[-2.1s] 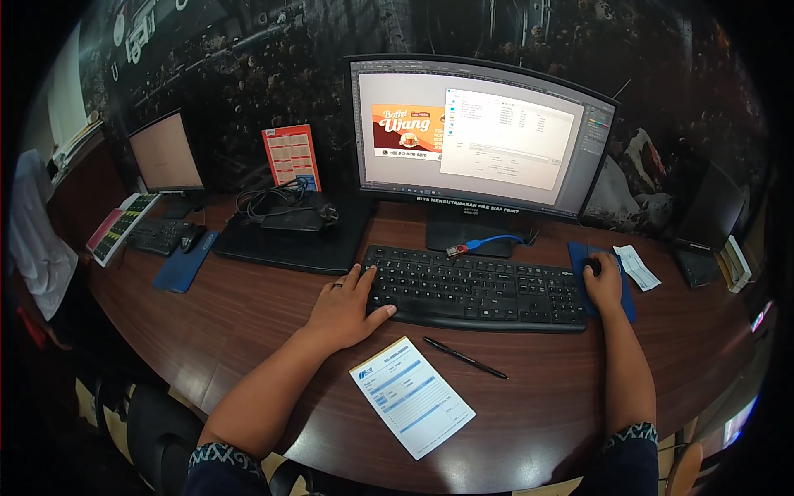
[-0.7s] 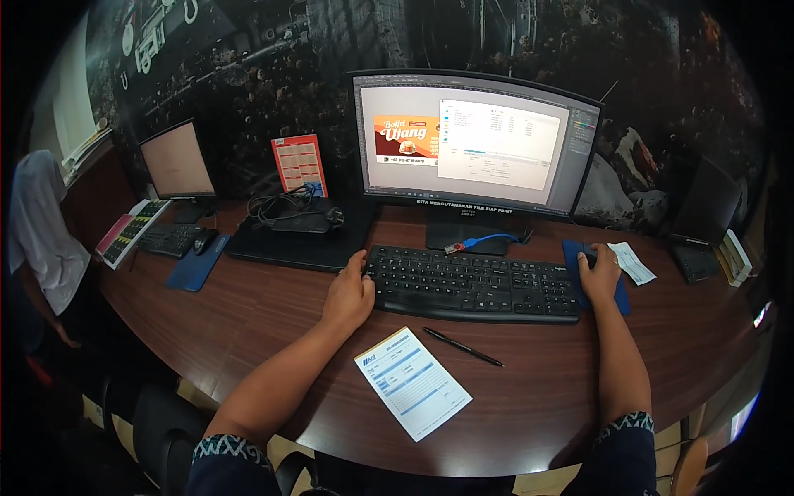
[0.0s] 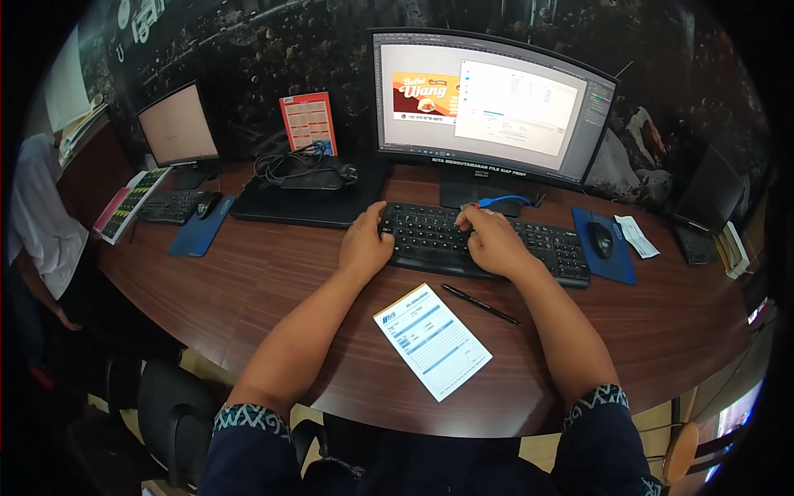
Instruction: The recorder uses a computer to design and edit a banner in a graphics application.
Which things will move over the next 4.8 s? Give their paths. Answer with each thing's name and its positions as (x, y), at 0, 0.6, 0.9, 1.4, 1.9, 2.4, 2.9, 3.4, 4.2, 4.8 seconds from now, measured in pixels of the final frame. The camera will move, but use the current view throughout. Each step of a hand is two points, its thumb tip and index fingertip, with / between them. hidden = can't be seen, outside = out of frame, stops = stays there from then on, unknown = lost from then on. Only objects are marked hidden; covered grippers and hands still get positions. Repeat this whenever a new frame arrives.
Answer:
left hand: (384, 235)/(380, 204) (390, 235)/(406, 200) (387, 236)/(404, 203) (386, 237)/(403, 207) (385, 238)/(401, 212) (417, 264)/(396, 209) (411, 263)/(389, 212) (417, 264)/(407, 227) stops
right hand: (477, 235)/(463, 224) (470, 244)/(454, 235) (475, 235)/(459, 223) (519, 214)/(507, 202) (506, 225)/(494, 217) (597, 260)/(592, 252) (580, 271)/(574, 263) (588, 277)/(576, 272) (588, 277)/(577, 271) (511, 243)/(502, 223)

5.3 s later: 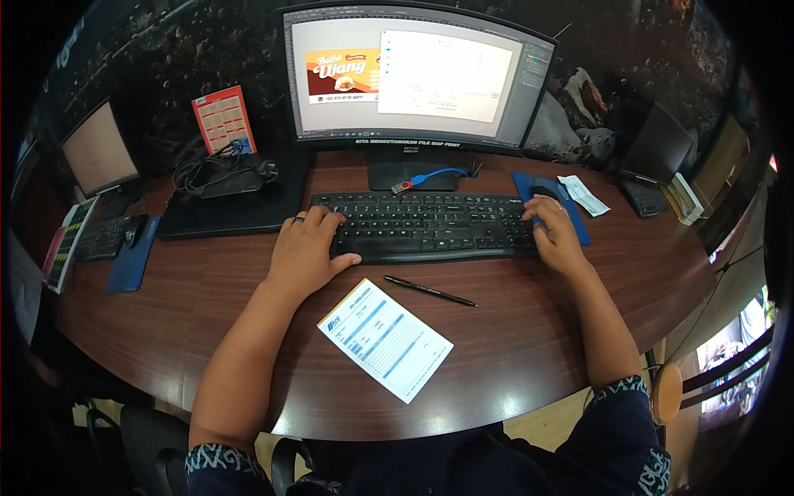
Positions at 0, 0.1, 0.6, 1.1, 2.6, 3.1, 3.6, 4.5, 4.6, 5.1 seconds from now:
left hand: (359, 259)/(342, 219) (360, 257)/(343, 220) (360, 260)/(351, 219) (354, 258)/(319, 212) unknown
right hand: (541, 229)/(530, 218) (538, 235)/(527, 226) (559, 187)/(560, 181) (542, 195)/(545, 186) stops

